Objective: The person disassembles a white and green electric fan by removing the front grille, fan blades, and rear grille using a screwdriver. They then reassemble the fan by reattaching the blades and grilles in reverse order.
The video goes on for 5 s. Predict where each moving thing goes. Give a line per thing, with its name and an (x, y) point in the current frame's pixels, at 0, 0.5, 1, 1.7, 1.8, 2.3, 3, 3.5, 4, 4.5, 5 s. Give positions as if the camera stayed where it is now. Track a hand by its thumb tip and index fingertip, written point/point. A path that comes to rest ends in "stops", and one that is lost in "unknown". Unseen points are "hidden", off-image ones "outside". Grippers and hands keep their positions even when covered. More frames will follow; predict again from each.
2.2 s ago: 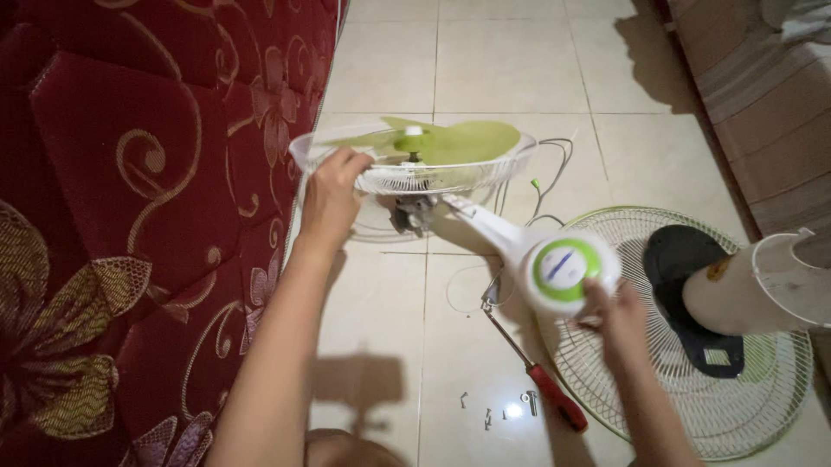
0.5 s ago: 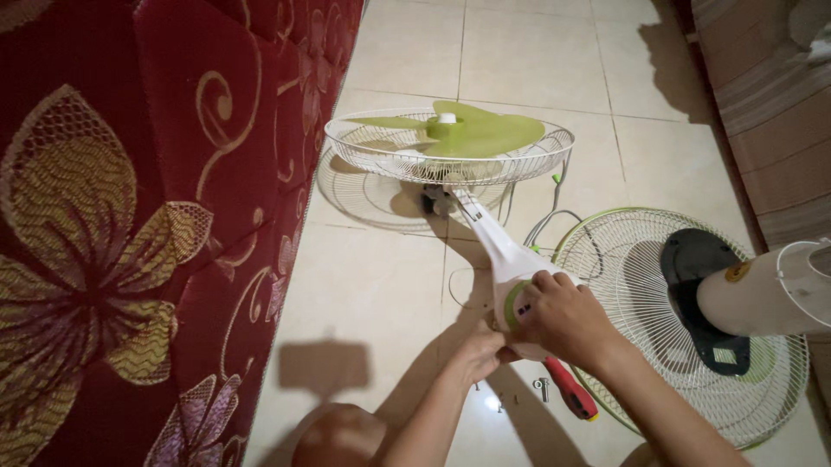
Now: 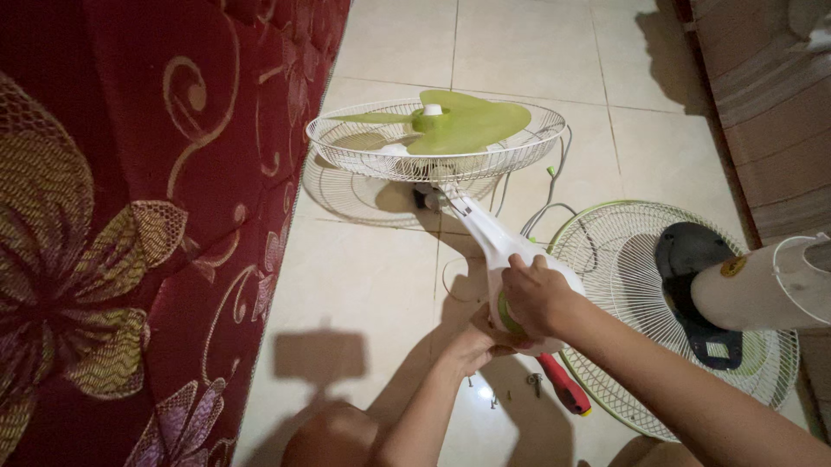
red-handled screwdriver: (544, 359) (544, 359) (544, 359) (544, 359) (544, 359) (568, 372) (610, 395) (539, 363) (569, 380) (564, 358) (569, 375)
left hand: (527, 336)/(527, 307) (528, 336)/(523, 305) (525, 335)/(521, 304) (522, 334)/(518, 305) (519, 329)/(516, 304) (521, 338)/(476, 283) (501, 311)/(505, 310) (524, 330)/(538, 335) (475, 284)/(486, 290) (483, 309)/(500, 311) (502, 323)/(527, 328)
right hand: (532, 330)/(525, 286) (517, 338)/(519, 293) (530, 324)/(535, 296) (517, 339)/(518, 281) (506, 327)/(517, 288) (547, 351)/(555, 340) (628, 421)/(612, 392) (542, 379)/(540, 361) (546, 379)/(546, 356) (563, 378)/(576, 351) (565, 389)/(570, 377)

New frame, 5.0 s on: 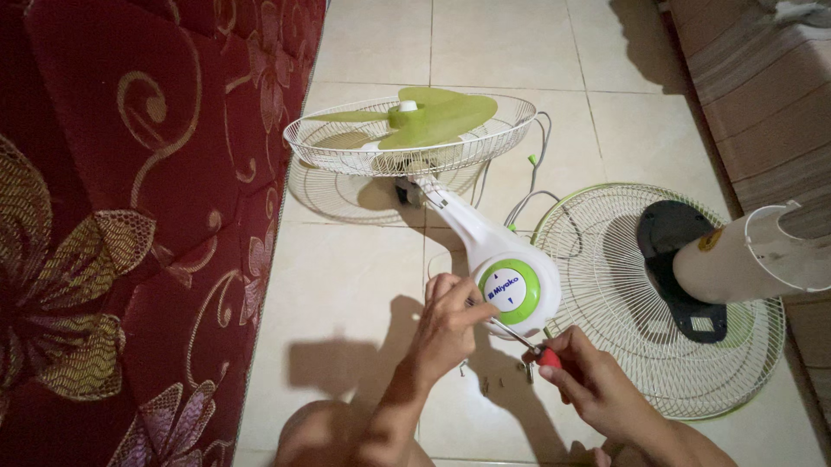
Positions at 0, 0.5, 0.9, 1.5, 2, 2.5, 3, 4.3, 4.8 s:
red-handled screwdriver: (543, 354) (549, 355) (537, 354) (492, 359) (486, 357) (479, 362) (538, 331) (524, 236) (476, 205)
left hand: (475, 309)/(498, 312) (485, 318)/(502, 319) (480, 311)/(502, 311) (422, 273)/(436, 293) (390, 267)/(409, 302) (404, 274)/(419, 312) (428, 272)/(471, 284) (485, 274)/(506, 277) (486, 277)/(508, 278)
right hand: (542, 369)/(548, 357) (549, 365)/(552, 360) (542, 365)/(527, 342) (493, 385)/(508, 360) (501, 387)/(505, 357) (498, 384)/(488, 370) (555, 354)/(553, 325) (571, 248)/(556, 240) (487, 245)/(501, 233)

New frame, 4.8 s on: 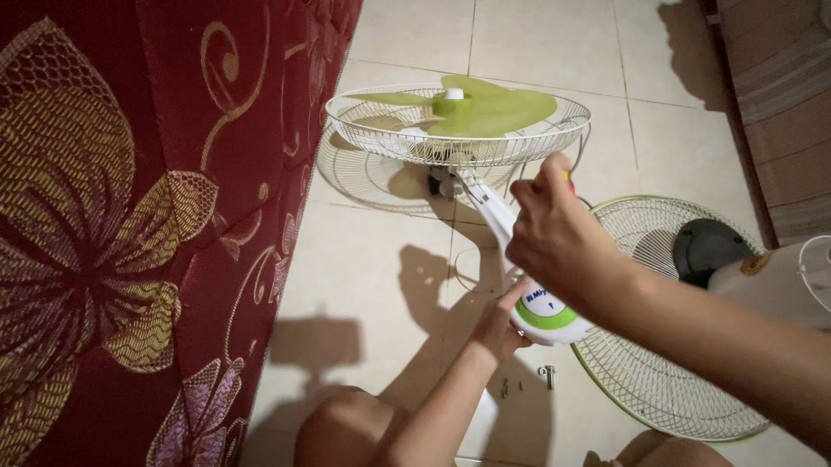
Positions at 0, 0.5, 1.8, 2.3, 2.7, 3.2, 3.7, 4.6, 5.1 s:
red-handled screwdriver: (558, 208) (622, 229) (610, 238) (633, 238) (641, 233) (596, 220) (608, 225) (627, 234) (578, 211)
left hand: (524, 281)/(542, 284) (517, 282)/(537, 285) (583, 348)/(552, 279) (580, 351)/(554, 284) (579, 347)/(559, 280) (589, 348)/(557, 283) (588, 338)/(567, 278) (587, 349)/(550, 273) (586, 338)/(566, 279)
right hand: (554, 250)/(571, 239) (642, 227)/(629, 222) (623, 231)/(629, 237) (652, 236)/(634, 236) (668, 227)/(646, 227) (603, 265)/(613, 253) (573, 266)/(585, 246) (647, 233)/(637, 234) (591, 267)/(602, 251)

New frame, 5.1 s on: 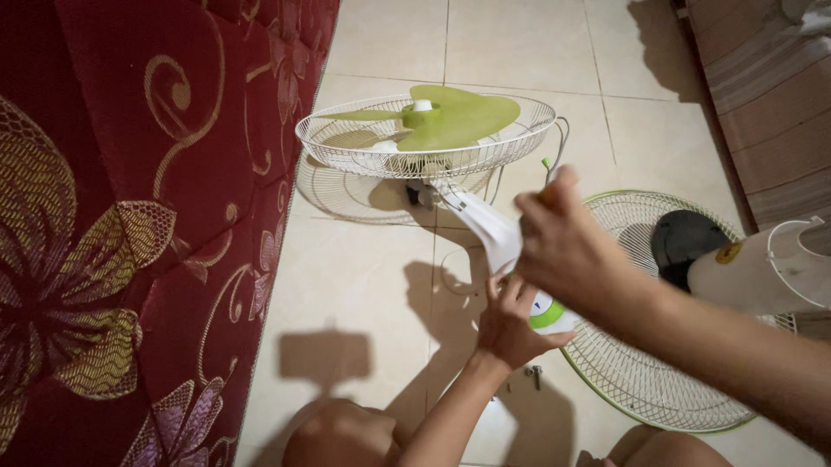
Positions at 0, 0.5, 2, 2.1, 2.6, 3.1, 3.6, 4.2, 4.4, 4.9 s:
red-handled screwdriver: (545, 210) (537, 202) (590, 219) (582, 225) (597, 228) (584, 223) (609, 231) (567, 224) (567, 226) (583, 225)
left hand: (569, 335)/(545, 278) (570, 345)/(542, 282) (551, 350)/(545, 281) (554, 349)/(543, 281) (556, 341)/(534, 271) (556, 342)/(533, 270) (562, 332)/(534, 257) (562, 330)/(544, 272) (556, 343)/(547, 274) (561, 347)/(524, 263)
right hand: (561, 264)/(571, 248) (543, 253)/(548, 241) (600, 261)/(601, 248) (589, 266)/(594, 255) (605, 251)/(603, 243) (593, 259)/(593, 248) (623, 252)/(618, 245) (590, 267)/(596, 253) (591, 274)/(599, 260) (598, 257)/(594, 248)

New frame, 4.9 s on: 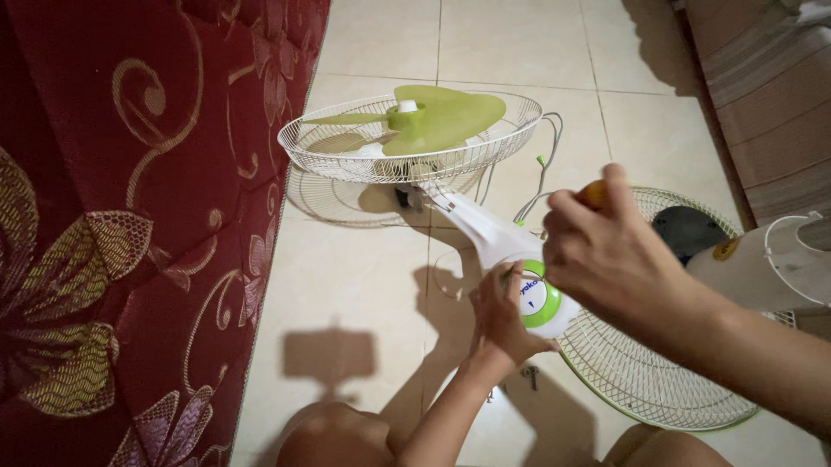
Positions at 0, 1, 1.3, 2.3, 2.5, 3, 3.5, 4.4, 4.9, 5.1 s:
white and green fan head assembly: (444, 201) (447, 201) (448, 200) (448, 197) (449, 196) (446, 197) (449, 201) (482, 186) (498, 182) (494, 179)
red-handled screwdriver: (573, 226) (510, 208) (525, 214) (602, 206) (607, 210) (627, 254) (678, 359) (558, 361) hidden hidden
left hand: (557, 348)/(518, 264) (561, 331)/(517, 267) (559, 334)/(522, 267) (555, 329)/(513, 262) (549, 333)/(522, 258) (552, 338)/(523, 272) (550, 340)/(531, 279) (511, 270)/(502, 211) (511, 265)/(495, 205) (509, 266)/(495, 207)
right hand: (588, 258)/(584, 249) (530, 244)/(536, 236) (533, 225)/(534, 222) (615, 214)/(606, 202) (624, 217)/(610, 207) (653, 267)/(647, 249) (688, 367)/(681, 359) (556, 378)/(566, 369) (547, 290)/(543, 254) (531, 281)/(532, 246)

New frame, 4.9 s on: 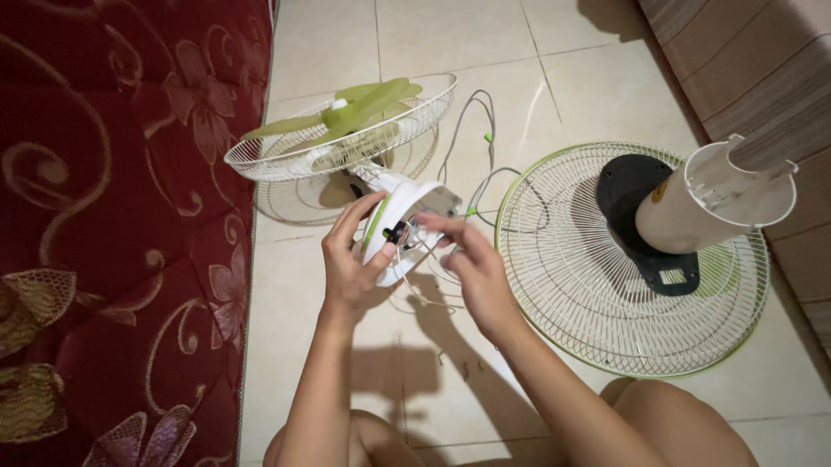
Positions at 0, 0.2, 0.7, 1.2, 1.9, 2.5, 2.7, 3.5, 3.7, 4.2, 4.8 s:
white and green fan head assembly: (369, 174) (369, 172) (368, 177) (370, 185) (378, 188) (389, 191) (398, 187) (396, 176) (399, 174) (406, 172) (406, 172)
left hand: (394, 246)/(380, 194) (396, 248)/(384, 196) (394, 241)/(405, 204) (431, 243)/(427, 213) (469, 254)/(460, 237) (458, 270)/(472, 261) (472, 270)/(481, 260) stops
right hand: (447, 261)/(432, 229) (429, 257)/(429, 224) (423, 248)/(445, 227) (448, 249)/(475, 226) (496, 270)/(488, 265) (515, 260)/(507, 255) (530, 254)/(520, 252) (486, 265)/(448, 254) (476, 273)/(449, 245) (473, 267)/(485, 228) (485, 268)/(476, 224)

